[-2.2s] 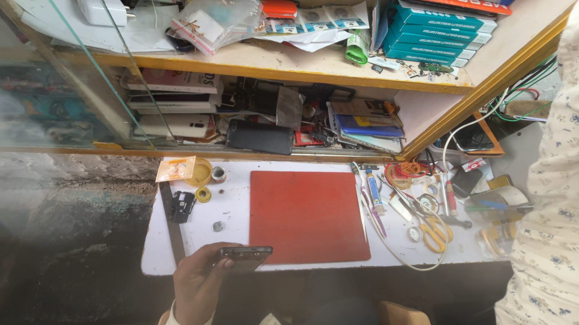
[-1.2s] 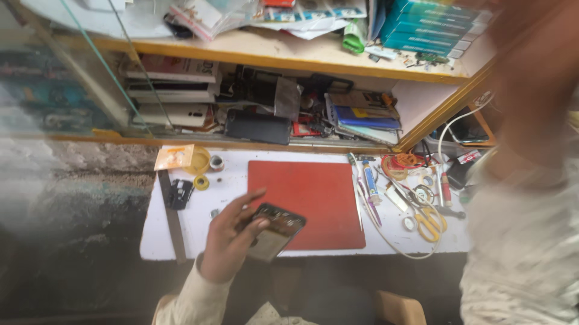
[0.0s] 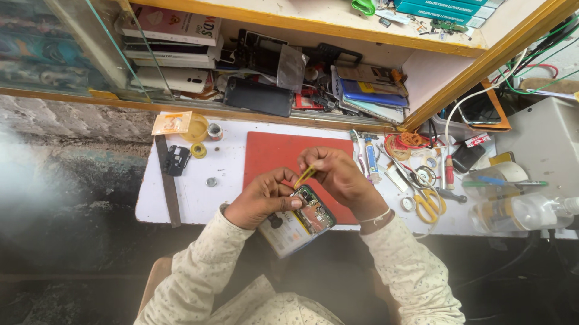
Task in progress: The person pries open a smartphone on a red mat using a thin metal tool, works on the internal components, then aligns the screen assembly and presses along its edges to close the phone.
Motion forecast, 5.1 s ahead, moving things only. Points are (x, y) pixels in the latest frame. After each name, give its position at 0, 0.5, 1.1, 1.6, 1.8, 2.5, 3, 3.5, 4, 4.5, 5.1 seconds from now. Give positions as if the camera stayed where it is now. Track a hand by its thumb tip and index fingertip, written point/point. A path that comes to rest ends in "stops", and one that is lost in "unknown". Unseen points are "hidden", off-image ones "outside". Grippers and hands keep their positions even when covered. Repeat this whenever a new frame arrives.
black smartphone with exposed back: (295, 222) (285, 199) (299, 188) (299, 186) (305, 187) (308, 193) (309, 194) (304, 182) (304, 180) (288, 174) (276, 175)
yellow rubber band: (305, 176) (299, 182) (308, 162) (300, 156) (296, 161) (300, 171) (300, 170) (289, 161) (287, 156) (284, 150) (289, 156)
blue glue tube: (371, 157) (371, 157) (371, 157) (371, 157) (371, 157) (371, 157) (371, 157) (371, 157) (371, 157) (371, 157) (383, 157)
left hand: (298, 202)/(299, 186) (285, 178)/(283, 167) (293, 160)/(286, 152) (280, 156)/(279, 148) (271, 163)/(275, 145) (291, 176)/(295, 167) (291, 173)/(296, 165) (283, 166)/(277, 152) (288, 173)/(276, 161) (296, 175)/(288, 162) (278, 178)/(275, 183)
right hand: (316, 164)/(314, 169) (322, 201)/(323, 193) (332, 180)/(335, 164) (309, 191)/(305, 175) (319, 188)/(309, 174) (317, 168)/(309, 166) (317, 165)/(308, 168) (308, 209)/(308, 184) (323, 190)/(322, 179) (287, 202)/(294, 182) (380, 178)/(380, 171)

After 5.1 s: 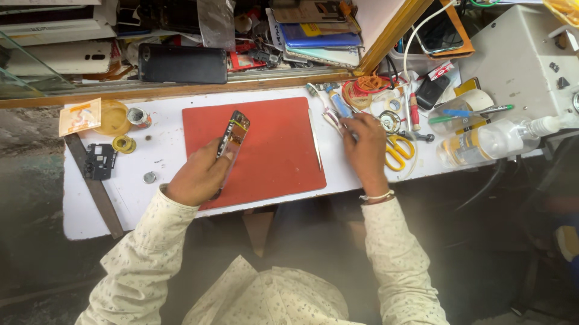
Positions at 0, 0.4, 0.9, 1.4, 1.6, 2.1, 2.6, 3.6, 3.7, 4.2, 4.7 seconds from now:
black smartphone with exposed back: (228, 149) (236, 146) (239, 154) (238, 156) (237, 157) (239, 157) (242, 156) (233, 170) (232, 169) (235, 169) (233, 175)
yellow rubber band: (238, 125) (252, 131) (262, 143) (262, 142) (262, 141) (264, 142) (261, 142) (268, 152) (267, 150) (270, 153) (276, 163)
blue glue tube: (342, 107) (360, 101) (348, 93) (345, 92) (343, 95) (352, 120) stops
small round gray metal piece: (150, 177) (150, 177) (150, 177) (150, 177) (150, 177) (150, 177) (150, 177) (150, 177) (150, 177) (187, 147) (228, 115)
left hand: (230, 153)/(229, 159) (232, 159)/(229, 155) (237, 163)/(237, 155) (239, 163)/(239, 155) (239, 161)/(239, 155) (238, 163)/(239, 155) (236, 163)/(237, 156) (258, 188)/(261, 164) (261, 187)/(262, 160) (262, 188)/(261, 161) (255, 186)/(258, 164)
right hand: (344, 130)/(343, 122) (349, 118)/(349, 110) (332, 113)/(335, 110) (330, 108)/(333, 106) (331, 108)/(336, 103) (364, 115)/(364, 109) (383, 157)/(386, 150) (148, 179)/(145, 174) (146, 176)/(144, 175) (129, 179)/(135, 179) (225, 109)/(222, 100)

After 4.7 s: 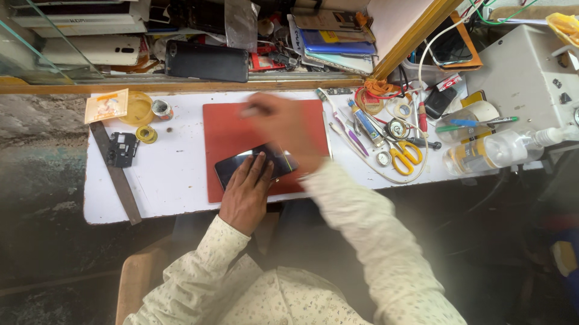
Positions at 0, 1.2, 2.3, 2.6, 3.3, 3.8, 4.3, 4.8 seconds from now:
black smartphone with exposed back: (255, 167) (244, 165) (244, 165) (244, 165) (267, 164) (260, 149) (259, 142) (256, 138)
yellow rubber band: (288, 162) hidden (277, 145) (277, 145) (281, 156) (280, 138) stops
small round gray metal piece: (247, 112) (313, 134) (167, 172) stops
thin metal blade: hidden (307, 135) (251, 225) (246, 175) (316, 191) (292, 168) (279, 153) (282, 155)
left hand: (265, 184)/(269, 163) (306, 136)/(304, 134) (233, 211)/(239, 217) (231, 173)/(236, 178) (262, 190)/(251, 154) (257, 154)/(248, 142) (265, 156)/(257, 150) (266, 163)/(258, 154)
right hand: (243, 106)/(242, 98) (320, 133)/(318, 116) (161, 154)/(154, 146) (250, 180)/(240, 166) (325, 186)/(326, 180) (297, 173)/(295, 162) (283, 160)/(285, 152) (284, 158)/(287, 154)

